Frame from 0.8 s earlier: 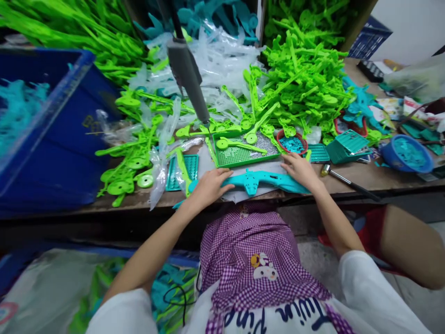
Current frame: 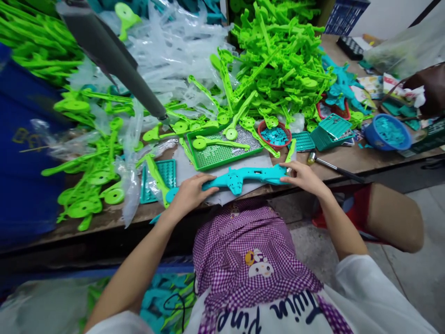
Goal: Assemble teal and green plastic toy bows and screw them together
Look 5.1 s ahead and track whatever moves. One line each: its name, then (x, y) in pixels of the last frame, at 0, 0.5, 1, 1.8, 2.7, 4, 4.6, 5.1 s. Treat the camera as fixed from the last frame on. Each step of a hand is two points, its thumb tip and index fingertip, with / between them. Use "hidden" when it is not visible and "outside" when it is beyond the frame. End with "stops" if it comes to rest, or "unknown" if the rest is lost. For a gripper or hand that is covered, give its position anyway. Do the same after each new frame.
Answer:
right hand: (280, 178)/(277, 165) (281, 177)/(277, 163) (282, 180)/(277, 167) (286, 182)/(280, 174) (283, 186)/(283, 184) (282, 182)/(281, 184) (240, 180)/(234, 175) (231, 186)/(226, 173)

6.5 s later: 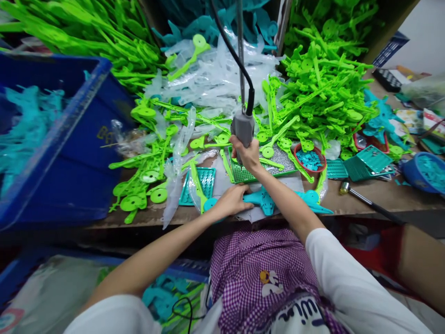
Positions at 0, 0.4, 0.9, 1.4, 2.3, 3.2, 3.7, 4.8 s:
teal and green toy bow: (265, 199) (265, 200) (266, 200) (267, 203) (266, 199) (259, 207) (260, 203) (262, 205)
grey electric screwdriver: (243, 133) (241, 132) (277, 153) (270, 161) (260, 136) (281, 159) (205, 173) (222, 176)
left hand: (252, 206)/(252, 195) (252, 205)/(252, 196) (252, 206)/(251, 198) (251, 205)/(251, 197) (255, 205)/(257, 193) (198, 205)/(193, 201) (205, 217)/(205, 215) (212, 209)/(197, 200)
right hand: (227, 135)/(233, 147) (227, 135)/(231, 149) (265, 160)/(261, 169) (254, 172)/(258, 180) (243, 140)/(246, 152) (250, 160)/(238, 160) (188, 194)/(194, 191) (200, 203)/(198, 194)

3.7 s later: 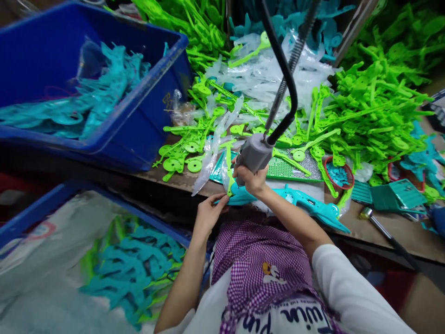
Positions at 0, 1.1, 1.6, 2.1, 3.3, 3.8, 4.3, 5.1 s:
teal and green toy bow: (289, 198) (295, 199) (295, 200) (291, 198) (298, 197) stops
grey electric screwdriver: (254, 155) (270, 161) (258, 159) (251, 162) (316, 133) (252, 165) (271, 151) (299, 132)
left hand: (231, 196)/(227, 196) (241, 190)/(226, 179) (244, 188)/(232, 176) (245, 188)/(233, 177) (235, 193)/(227, 195) (236, 195)/(228, 195) unknown
right hand: (236, 169)/(233, 169) (246, 180)/(238, 173) (234, 178)/(237, 174) (231, 180)/(239, 181) (305, 135)/(291, 137) (224, 180)/(228, 178) unknown

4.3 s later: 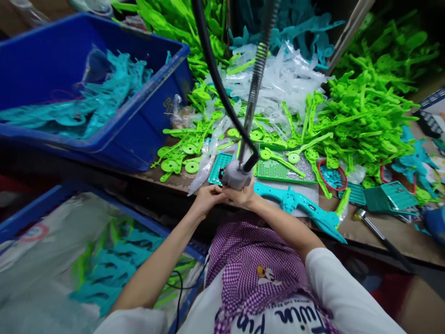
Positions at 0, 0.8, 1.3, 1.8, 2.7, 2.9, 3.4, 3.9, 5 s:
grey electric screwdriver: (267, 153) (293, 135) (288, 134) (298, 155) (303, 143) (304, 141) (304, 147) (301, 146) (297, 136)

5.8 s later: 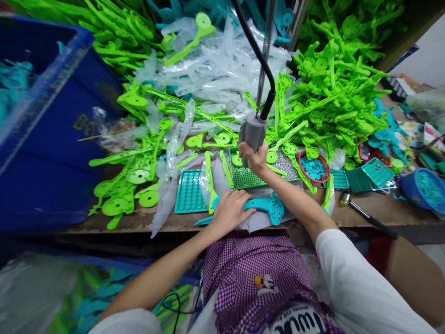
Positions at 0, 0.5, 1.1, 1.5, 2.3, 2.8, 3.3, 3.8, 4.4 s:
grey electric screwdriver: (252, 133) (266, 132) (270, 173) (263, 159) (251, 135) (313, 173) (290, 178) (324, 172) (334, 189)
left hand: (253, 209)/(253, 199) (254, 208)/(253, 199) (253, 208)/(251, 198) (252, 207)/(250, 200) (255, 208)/(253, 198) (254, 209)/(255, 196) (254, 208)/(254, 196) (254, 208)/(255, 196) (282, 211)/(281, 211)
right hand: (237, 141)/(242, 155) (250, 140)/(247, 149) (251, 193)/(252, 186) unknown

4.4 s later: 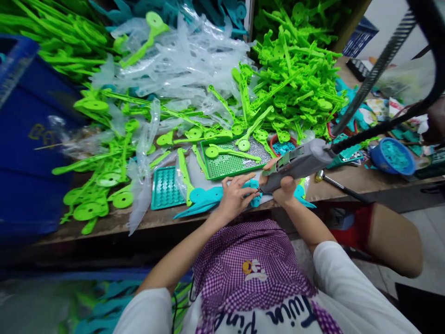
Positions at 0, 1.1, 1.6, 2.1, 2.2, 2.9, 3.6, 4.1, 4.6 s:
teal and green toy bow: (254, 193) (255, 195) (252, 192) (251, 191) (252, 193) (252, 189) (266, 187) (266, 187) (260, 192)
grey electric screwdriver: (298, 163) (289, 168) (280, 176) (273, 185) (272, 176) (161, 83) stops
small teal cover piece: hidden hidden hidden hidden hidden hidden (293, 159) (284, 175) (278, 189)
left hand: (257, 193)/(257, 194) (257, 198)/(257, 200) (242, 196)/(247, 185) (242, 197)/(246, 187) (242, 197)/(246, 187) (242, 196)/(245, 187) (260, 174)/(259, 167) (285, 176)/(284, 176) (272, 190)/(275, 193)
right hand: (284, 180)/(259, 169) (273, 184)/(257, 173) (262, 191)/(256, 187) (251, 196)/(255, 194) (253, 186)/(253, 183) (285, 148)/(282, 149) (291, 153)/(288, 158) (302, 174)/(296, 178) (286, 186)/(281, 187)

